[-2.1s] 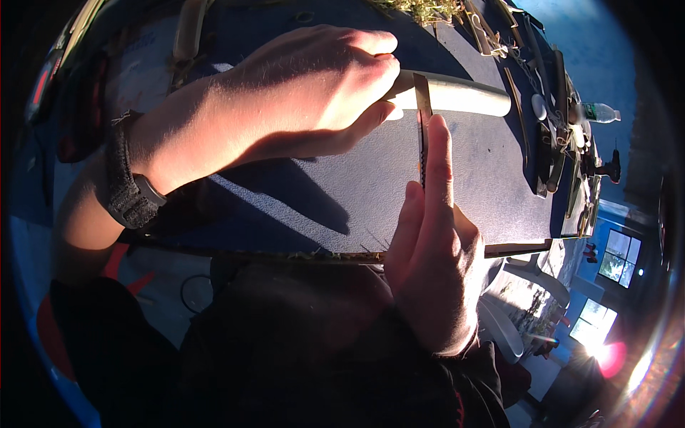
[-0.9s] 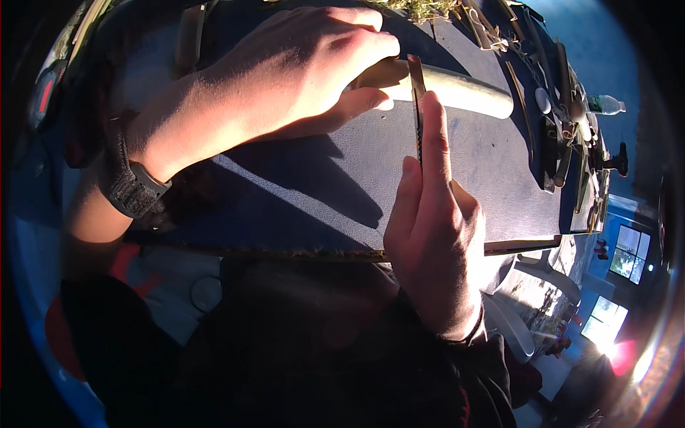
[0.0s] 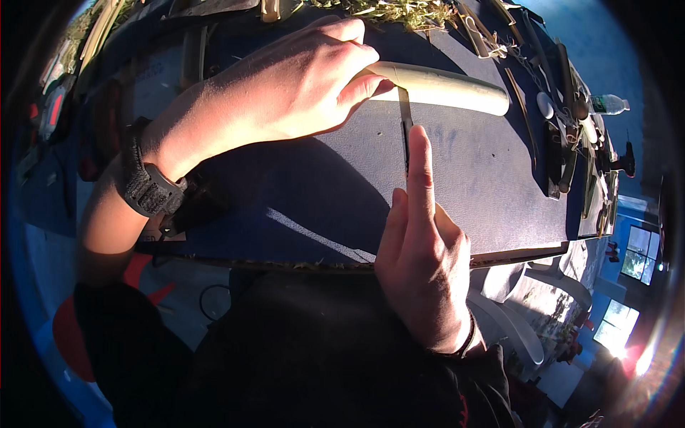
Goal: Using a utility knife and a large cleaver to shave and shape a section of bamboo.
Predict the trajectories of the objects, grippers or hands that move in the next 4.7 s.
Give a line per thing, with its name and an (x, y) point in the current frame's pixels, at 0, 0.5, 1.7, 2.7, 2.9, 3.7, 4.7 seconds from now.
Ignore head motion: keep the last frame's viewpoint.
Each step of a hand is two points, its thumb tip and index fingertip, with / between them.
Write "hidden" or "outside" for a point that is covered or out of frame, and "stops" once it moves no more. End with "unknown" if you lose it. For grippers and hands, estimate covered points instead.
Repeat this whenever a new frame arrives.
green bamboo tube section: (428, 85) (431, 81) (427, 92) (428, 100) (427, 98) (428, 99) (431, 104)
yellow utility knife: (407, 152) (407, 153) (418, 139) (417, 143) (415, 141) (418, 154) (421, 162)
left hand: (372, 84)/(365, 63) (374, 75)/(361, 62) (379, 115)/(370, 76) (374, 122)/(392, 77) (375, 121)/(396, 75) (375, 120)/(364, 95) (369, 118)/(367, 92)
right hand: (406, 208)/(420, 137) (404, 205)/(420, 136) (414, 179)/(434, 110) (415, 180)/(439, 106) (411, 182)/(433, 108) (418, 185)/(439, 109) (418, 192)/(435, 116)

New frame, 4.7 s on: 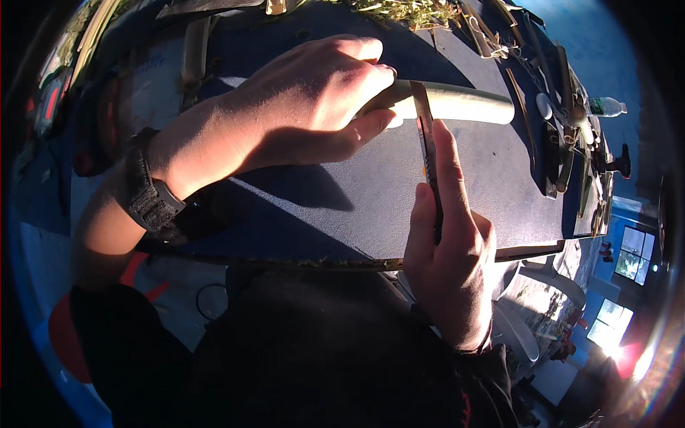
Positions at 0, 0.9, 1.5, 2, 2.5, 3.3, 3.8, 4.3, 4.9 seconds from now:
green bamboo tube section: (437, 102) (439, 104) (403, 119) (403, 118) (405, 105) (317, 126) (339, 111) (371, 42) (357, 44)
yellow utility knife: (428, 158) (533, 179) (541, 174) (537, 168) (515, 160) stops
large black-handled cleaver: (171, 13) (171, 13) (171, 13) (171, 13) (171, 13) (147, 20) hidden (460, 21) (413, 29)
left hand: (374, 113)/(373, 87) (373, 124)/(385, 81) (312, 133)/(334, 87) (319, 135)/(335, 86) (332, 113)/(357, 94) (278, 167)/(287, 130) (285, 160)/(271, 131) (309, 75)/(303, 64) (335, 80)/(314, 61)
right hand: (424, 188)/(443, 114) (504, 193)/(528, 153) (528, 181)/(535, 170) (527, 174)/(527, 168) (542, 172)/(552, 160) (191, 41)/(210, 13) outside (515, 116)/(490, 152) (456, 122)/(448, 146)

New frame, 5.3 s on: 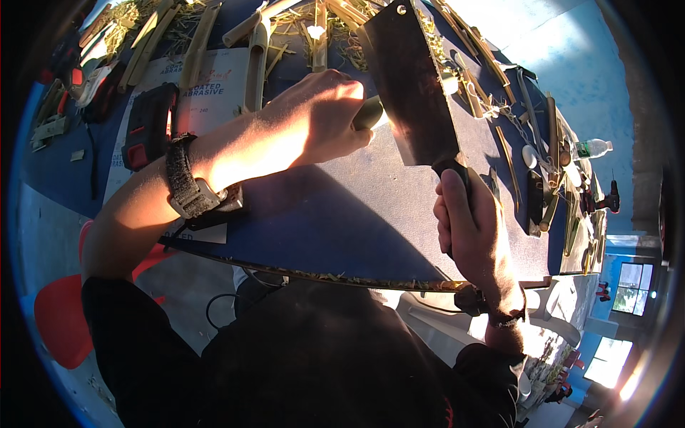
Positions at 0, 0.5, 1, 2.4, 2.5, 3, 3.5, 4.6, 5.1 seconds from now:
green bamboo tube section: (377, 109) (376, 109) (374, 107) (397, 108) (401, 106) (402, 116) (394, 131) (402, 135) (431, 115)
large black-handled cleaver: (420, 107) (417, 107) (409, 108) (441, 127) (451, 126) (446, 134) (427, 144) (435, 157) (487, 146)
left hand: (363, 133)/(345, 117) (365, 131)/(340, 118) (369, 127)/(344, 116) (380, 130)/(374, 115) (375, 137)/(371, 124) (385, 133)/(385, 115) (379, 148)/(371, 132) (370, 159)/(363, 143) (391, 144)/(389, 129)
right hand: (442, 181)/(440, 191) (430, 194)/(439, 185) (426, 203)/(442, 174) (439, 217)/(458, 202) (443, 217)/(465, 205) (447, 219)/(464, 198) (430, 224)/(448, 215) (433, 231)/(447, 216) (458, 230)/(482, 223)

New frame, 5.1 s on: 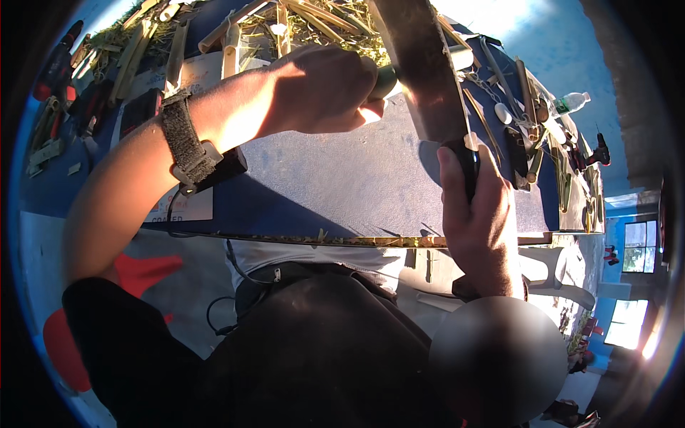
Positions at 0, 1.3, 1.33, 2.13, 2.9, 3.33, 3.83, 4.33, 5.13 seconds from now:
green bamboo tube section: (390, 80) (374, 108) (373, 108) (373, 107) (374, 108) (376, 109) (374, 111) stops
large black-handled cleaver: (428, 77) (401, 102) (400, 102) (398, 92) (404, 91) (404, 93) (407, 109) (395, 91) (423, 111)
left hand: (357, 113)/(353, 100) (356, 133)/(339, 117) (356, 133)/(339, 117) (349, 128)/(328, 119) (350, 126)/(334, 114) (342, 122)/(335, 115) (348, 130)/(335, 116) (332, 128)/(332, 109) (328, 142)/(318, 111)
right hand: (431, 173)/(453, 161) (416, 178)/(436, 174) (417, 177)/(436, 173) (427, 169)/(423, 141) (425, 160)/(431, 147) (417, 155)/(422, 139) (424, 187)/(439, 168) (411, 162)/(433, 164) (432, 190)/(434, 193)

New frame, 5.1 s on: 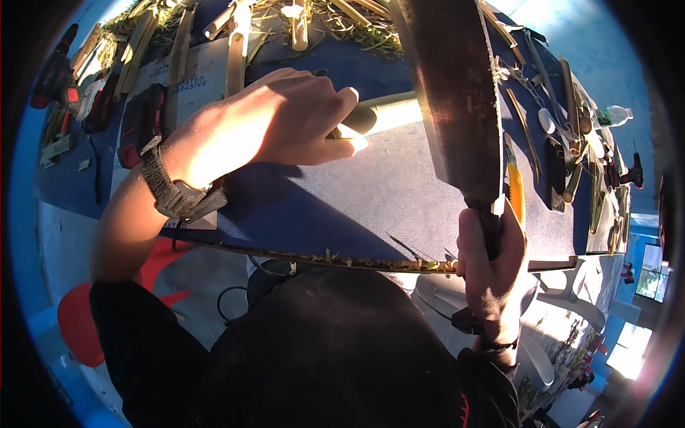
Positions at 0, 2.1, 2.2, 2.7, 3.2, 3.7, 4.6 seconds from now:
green bamboo tube section: (398, 111) (368, 107) (368, 107) (367, 108) (370, 107) (372, 108) (395, 114)
large black-handled cleaver: (460, 118) (412, 104) (412, 105) (405, 102) (411, 99) (407, 98) (423, 124)
left hand: (347, 144)/(336, 107) (354, 131)/(339, 104) (353, 133)/(338, 105) (350, 138)/(337, 109) (356, 132)/(329, 119) (340, 135)/(324, 111) (348, 128)/(350, 108)
right hand: (460, 215)/(463, 216) (451, 183)/(429, 204) (449, 186)/(430, 207) (442, 189)/(426, 213) (453, 184)/(428, 206) (444, 176)/(420, 220) (461, 183)/(436, 240)

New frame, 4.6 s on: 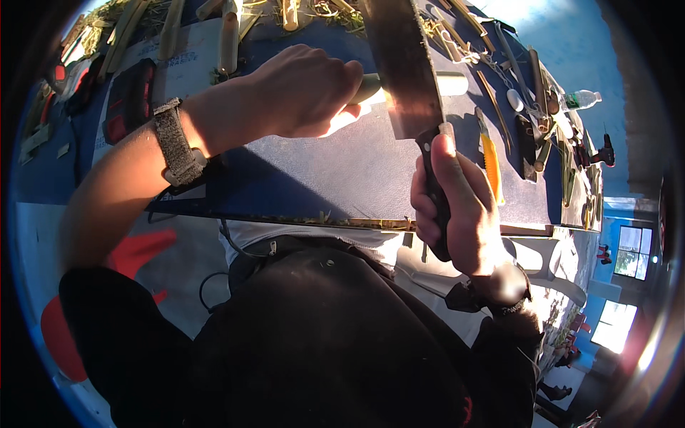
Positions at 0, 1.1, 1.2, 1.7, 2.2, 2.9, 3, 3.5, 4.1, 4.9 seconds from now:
green bamboo tube section: (379, 88) (426, 50) (413, 69) (395, 93) (401, 96) (401, 95) (400, 94) (405, 89) (397, 89) (397, 90)
large black-handled cleaver: (412, 86) (486, 62) (465, 69) (429, 88) (431, 97) (436, 97) (436, 95) (440, 91) (430, 91) (433, 94)
left hand: (334, 101)/(337, 82) (372, 68)/(379, 52) (363, 83)/(371, 68) (361, 116)/(345, 96) (367, 112)/(358, 95) (376, 113)/(359, 91) (372, 112)/(355, 92) (374, 103)/(359, 84) (372, 114)/(352, 92) (369, 108)/(352, 83)
right hand: (448, 133)/(428, 190) (517, 129)/(482, 198) (493, 135)/(465, 196) (452, 144)/(434, 196) (450, 147)/(436, 198) (453, 159)/(434, 208) (456, 158)/(437, 206) (462, 145)/(443, 197) (449, 146)/(434, 195) (456, 152)/(440, 203)

